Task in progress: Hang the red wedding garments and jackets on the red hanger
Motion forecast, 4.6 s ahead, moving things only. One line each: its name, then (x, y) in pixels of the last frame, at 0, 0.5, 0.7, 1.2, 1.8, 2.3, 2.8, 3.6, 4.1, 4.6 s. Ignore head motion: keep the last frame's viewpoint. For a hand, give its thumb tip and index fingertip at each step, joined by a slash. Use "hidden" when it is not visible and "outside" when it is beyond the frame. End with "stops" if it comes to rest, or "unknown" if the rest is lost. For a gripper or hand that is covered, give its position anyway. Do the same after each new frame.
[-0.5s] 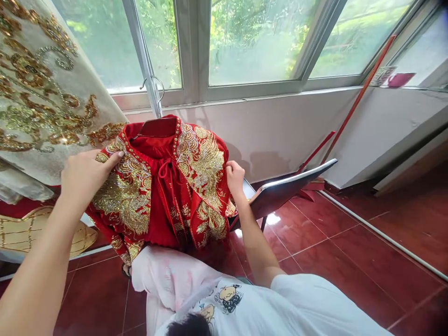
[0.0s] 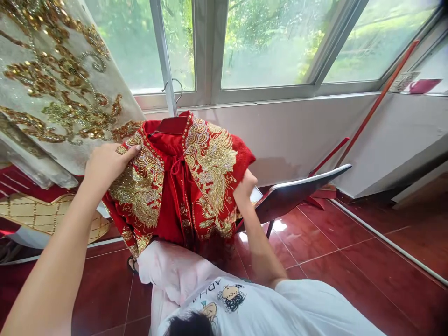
red jacket with gold embroidery: (178, 182) (178, 184) (179, 185) (180, 187) (180, 189) (186, 185) (188, 178) (186, 184) (179, 181) (181, 179)
left hand: (140, 147)/(128, 157) (141, 146)/(130, 153) (139, 148)/(133, 151) (141, 156)/(125, 153) (139, 144)/(142, 157) (160, 201)/(147, 192) (188, 211)/(185, 228) (163, 234)/(163, 233) (205, 223)/(203, 225) (216, 214)/(220, 207)
right hand: (236, 171)/(236, 179) (241, 183)/(238, 183) (234, 152)/(238, 141) (220, 150)/(218, 146) (230, 142)/(233, 156) (210, 199)/(222, 185) (206, 210)/(211, 223) (231, 214)/(231, 215) (189, 205)/(192, 206) (234, 207)/(232, 205)

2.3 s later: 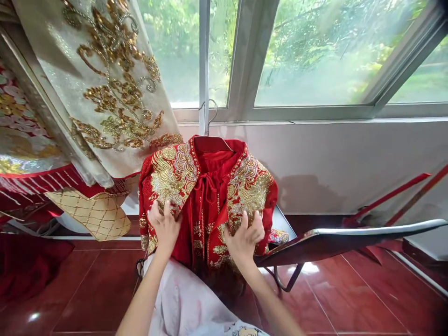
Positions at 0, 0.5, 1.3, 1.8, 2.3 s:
red jacket with gold embroidery: (209, 201) (214, 197) (207, 198) (202, 194) (204, 192)
left hand: (180, 212)/(169, 200) (210, 235)/(203, 252) (177, 246)/(177, 245) (222, 245)/(219, 247) (237, 239)/(241, 231)
right hand: (233, 222)/(248, 209) (231, 239)/(234, 256) (255, 244)/(254, 244) (209, 224)/(211, 225) (260, 237)/(257, 234)

